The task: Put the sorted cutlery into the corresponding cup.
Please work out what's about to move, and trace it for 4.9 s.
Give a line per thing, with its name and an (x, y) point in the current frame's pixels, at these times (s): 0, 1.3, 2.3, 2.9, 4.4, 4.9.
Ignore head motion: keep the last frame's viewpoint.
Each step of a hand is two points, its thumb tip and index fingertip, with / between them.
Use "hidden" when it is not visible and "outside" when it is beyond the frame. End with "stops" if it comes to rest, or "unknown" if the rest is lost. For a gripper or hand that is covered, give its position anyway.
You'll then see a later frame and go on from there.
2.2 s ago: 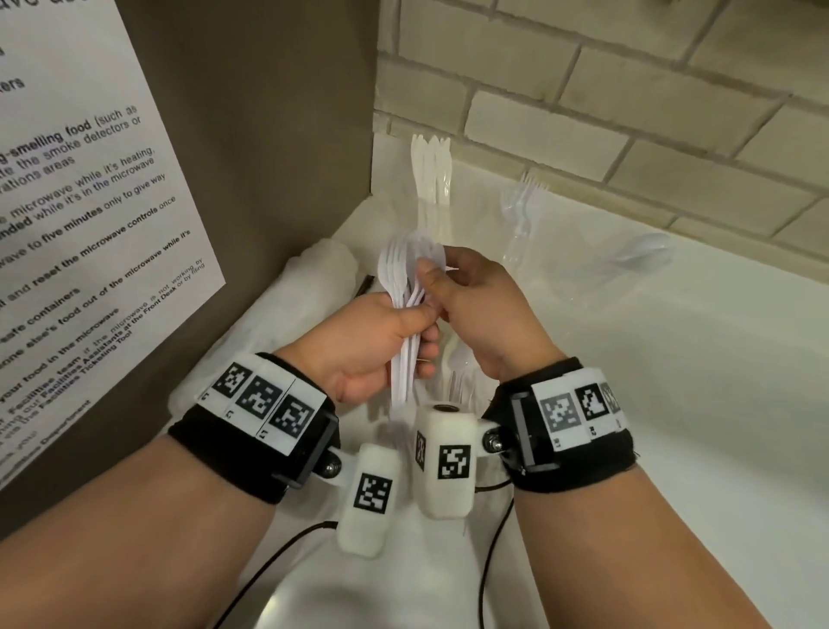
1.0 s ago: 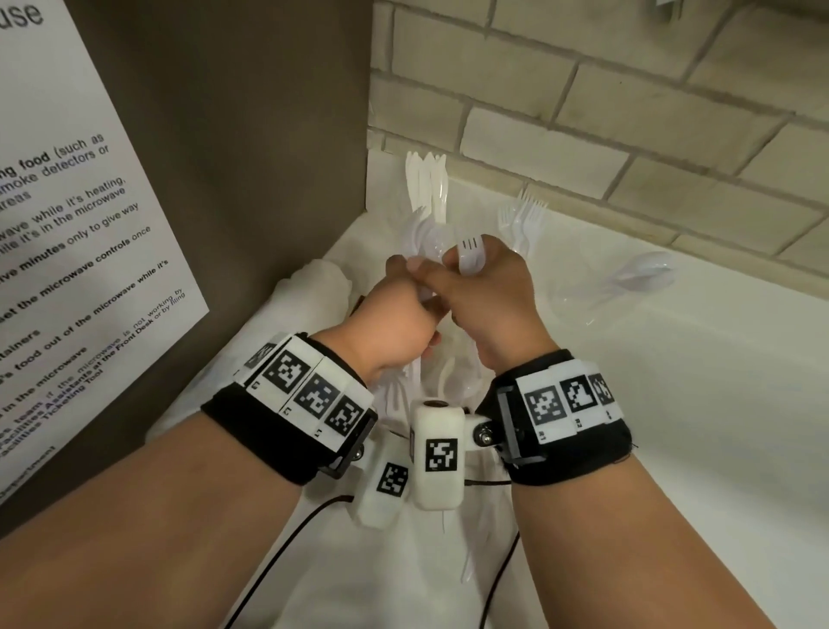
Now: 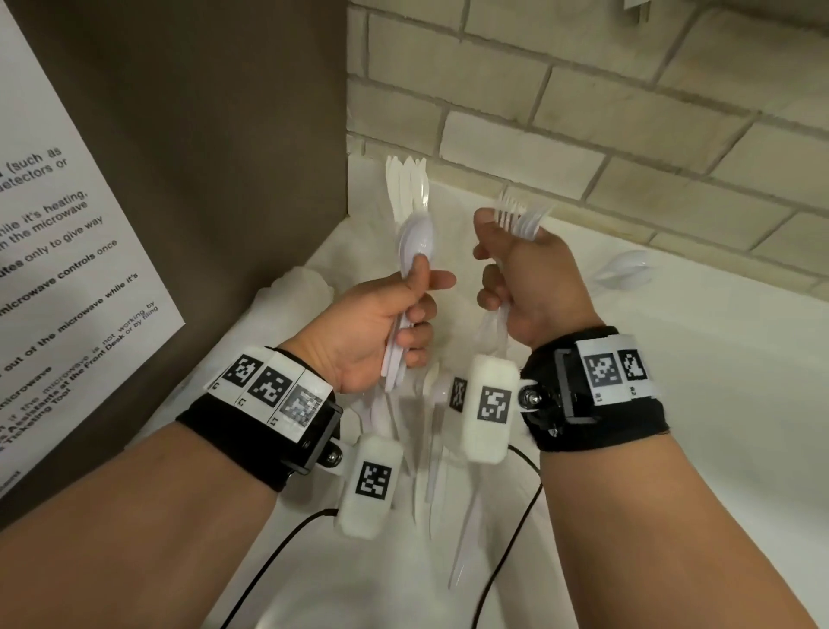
small bunch of white plastic spoons: (408, 279) (426, 260) (495, 301) (639, 231) hidden hidden
small bunch of white plastic forks: (516, 226) (561, 153) hidden hidden hidden hidden
bunch of plastic cutlery, mostly spoons: (434, 467) (434, 467) (434, 467) (434, 467) (434, 467) (457, 456)
left hand: (425, 260)/(455, 282) (443, 257)/(458, 275) (545, 344)/(528, 349) (482, 368)/(471, 330) (411, 435)/(426, 375) (419, 433)/(453, 390)
right hand: (475, 211)/(473, 225) (541, 145)/(536, 134) (492, 265)/(482, 265) (676, 198)/(660, 185) (538, 416)/(548, 435) (488, 460)/(506, 424)

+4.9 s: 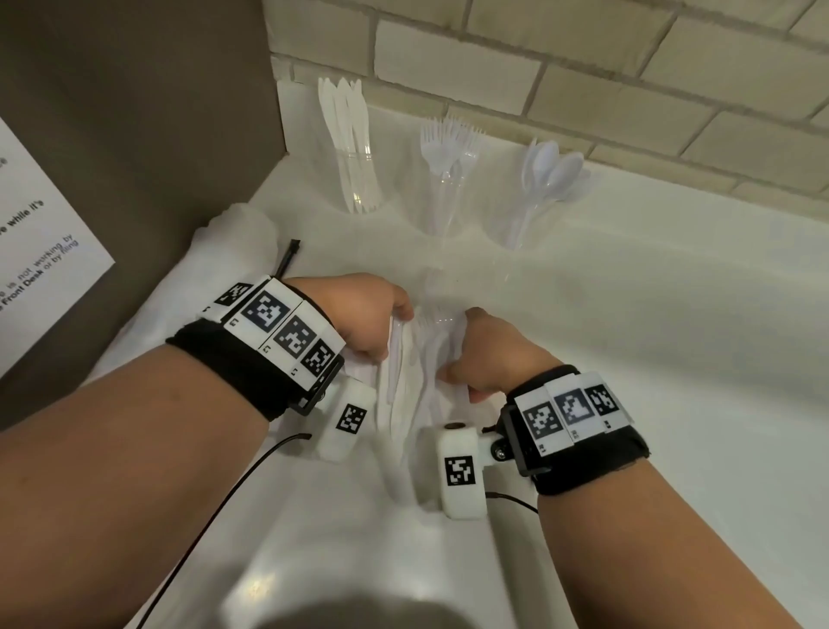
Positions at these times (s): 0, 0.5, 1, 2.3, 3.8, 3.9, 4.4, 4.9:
bunch of plastic cutlery, mostly spoons: (417, 370) (397, 362) (341, 349) (360, 296) (388, 193) (394, 192) (361, 239) (362, 252)
left hand: (379, 353)/(409, 313) (390, 359)/(425, 324) (296, 325)/(322, 285) (339, 325)/(354, 326) (340, 219)/(404, 253) (331, 198)/(406, 248) (392, 160)/(401, 124) (386, 198)/(386, 173)
right hand: (447, 370)/(462, 339) (397, 350)/(432, 309) (414, 324)/(423, 302) (373, 333)/(378, 292) (332, 221)/(386, 177) (341, 223)/(366, 205) (321, 300)/(325, 272) (323, 304)/(327, 277)

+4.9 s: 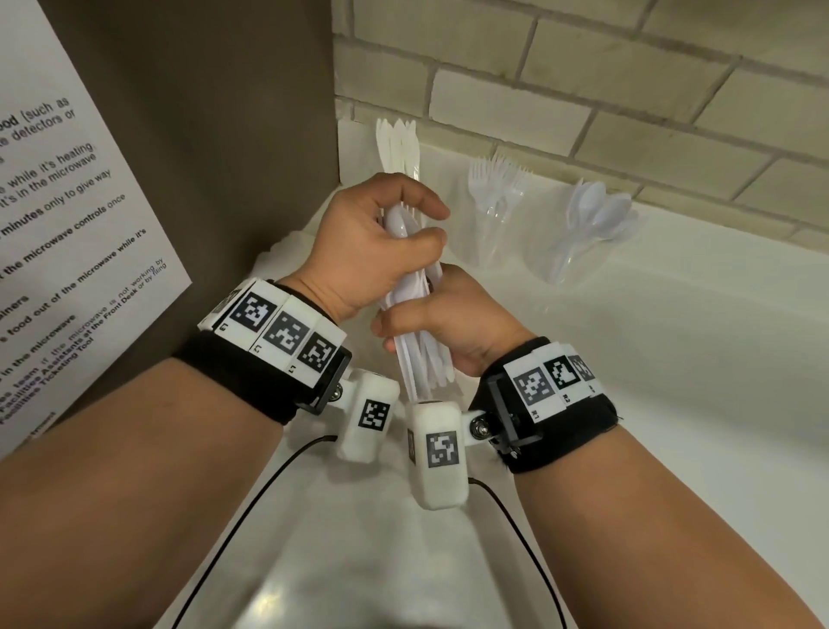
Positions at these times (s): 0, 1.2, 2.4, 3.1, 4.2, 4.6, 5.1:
bunch of plastic cutlery, mostly spoons: (414, 285) (398, 246) (381, 268) (381, 286) (377, 254) (377, 249) (397, 258)
white plastic knives: hidden hidden hidden hidden (430, 208) (430, 191) (478, 175)
left hand: (442, 238)/(445, 215) (422, 233)/(428, 238) (405, 299)/(432, 283) (410, 301)/(438, 280) (414, 267)/(420, 253) (415, 279)/(395, 247) (423, 284)/(393, 265)
right hand: (375, 332)/(379, 306) (358, 345)/(377, 338) (440, 169)/(436, 125) (424, 212)/(399, 165) (363, 225)/(414, 208) (387, 229)/(408, 197) (441, 175)/(445, 192)

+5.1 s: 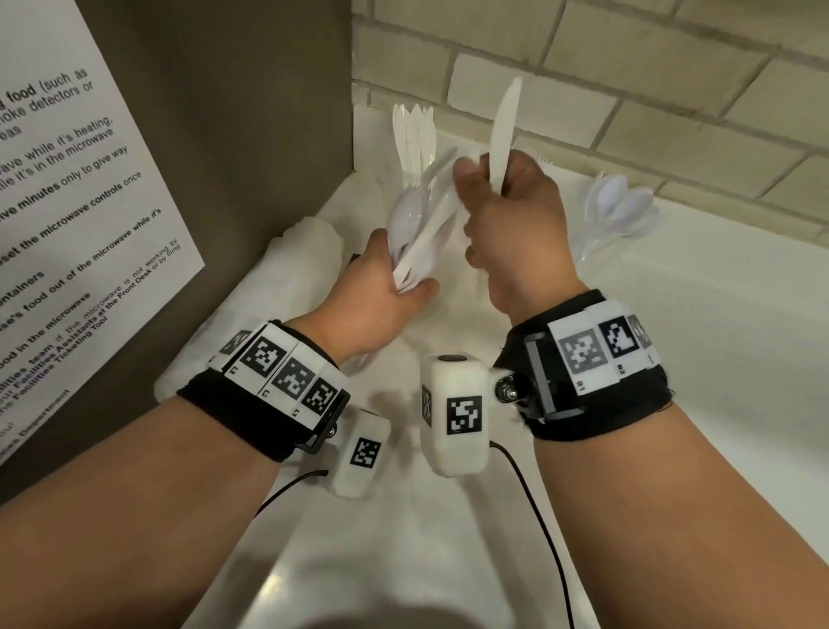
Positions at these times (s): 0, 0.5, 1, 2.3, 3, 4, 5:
bunch of plastic cutlery, mostly spoons: (412, 246) (419, 256) (393, 273) (387, 276) (354, 273) (387, 272) (402, 283)
white plastic knives: (500, 162) (525, 168) (481, 215) (460, 231) (455, 83) hidden hidden
bunch of clear and white plastic forks: hidden hidden hidden hidden hidden (444, 257) (483, 206)
left hand: (438, 275)/(407, 254) (445, 283)/(439, 273) (427, 311)/(437, 314) (415, 272)/(439, 259) (382, 268)/(393, 261) (418, 275)/(430, 257) (437, 282)/(451, 276)
right hand: (461, 161)/(466, 179) (480, 157)/(475, 141) (406, 262)/(409, 189) (417, 241)/(413, 238) (434, 100)/(423, 90) (457, 219)/(446, 216) (438, 195)/(442, 203)

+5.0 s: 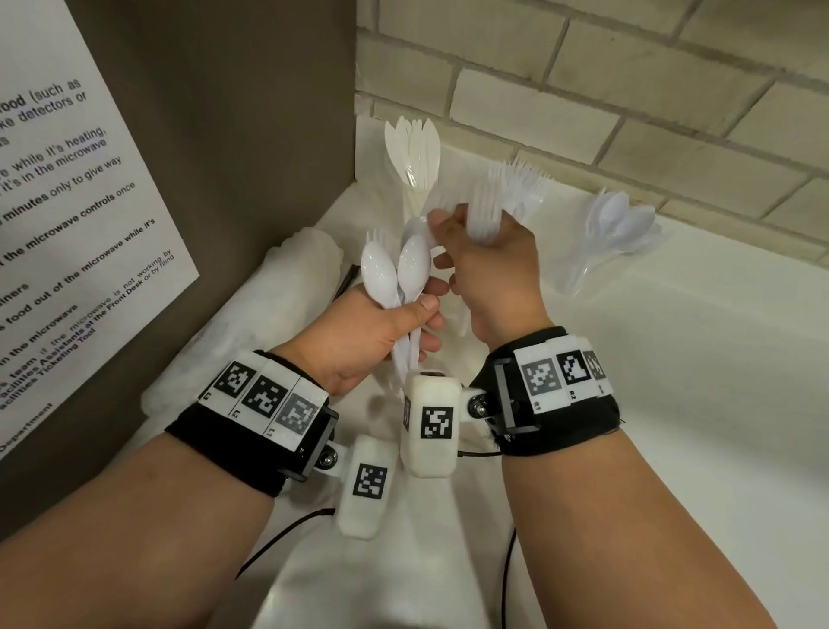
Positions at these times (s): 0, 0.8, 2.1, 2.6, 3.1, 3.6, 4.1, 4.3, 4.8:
bunch of plastic cutlery, mostly spoons: (399, 298) (392, 309) (403, 297) (399, 296) (408, 298) (443, 313) (646, 215) (649, 213) hidden
bunch of clear and white plastic forks: (483, 223) (447, 236) (589, 112) (551, 154) hidden hidden hidden hidden hidden
clear plastic bag with black zipper: (253, 318) (253, 318) (253, 318) (253, 318) (253, 318) (253, 318) (253, 318) (253, 318) (316, 282)
left hand: (435, 298)/(449, 292) (433, 313)/(450, 307) (434, 284)/(447, 301) (441, 278)/(434, 300) (451, 306)/(441, 310) (480, 345)/(462, 343) (442, 334)/(426, 302) (350, 303)/(336, 255) (316, 328)/(336, 274)
right hand: (438, 211)/(442, 219) (404, 256)/(417, 242) (576, 83)/(596, 74) (501, 158)/(544, 136) (452, 191)/(458, 186) (457, 277)/(449, 259) (709, 183)/(692, 151) (726, 175)/(710, 140) (624, 218)/(652, 181)

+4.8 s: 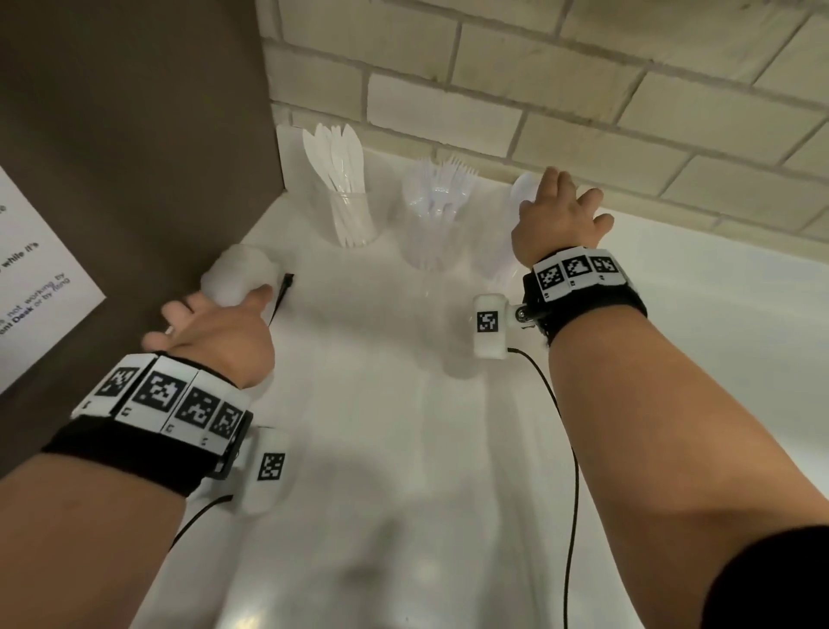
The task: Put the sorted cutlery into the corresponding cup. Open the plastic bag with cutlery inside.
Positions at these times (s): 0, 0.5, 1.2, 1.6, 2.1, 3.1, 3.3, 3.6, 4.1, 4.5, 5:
clear plastic bag with black zipper: (233, 292) (300, 341) (355, 395) (352, 391) (343, 379) (348, 422) (370, 369) (356, 370) (348, 363) (356, 356) (366, 390)
left hand: (245, 339)/(264, 284) (303, 316)/(307, 243) (318, 249)/(333, 216) (345, 255)/(322, 245) (246, 206)/(232, 209) (359, 260)/(364, 273) (293, 215)/(335, 199) (345, 247)/(359, 223) (289, 258)/(335, 245) (341, 308)/(323, 300) (344, 345)/(332, 333)
right hand: (535, 205)/(557, 169) (431, 236)/(462, 213) (419, 308)/(391, 319) (341, 262)/(345, 244) (442, 250)/(428, 252) (351, 290)/(398, 307) (445, 280)/(441, 264) (397, 304)/(380, 311) (404, 323)/(390, 295) (374, 359)/(371, 289) (390, 397)/(351, 303)

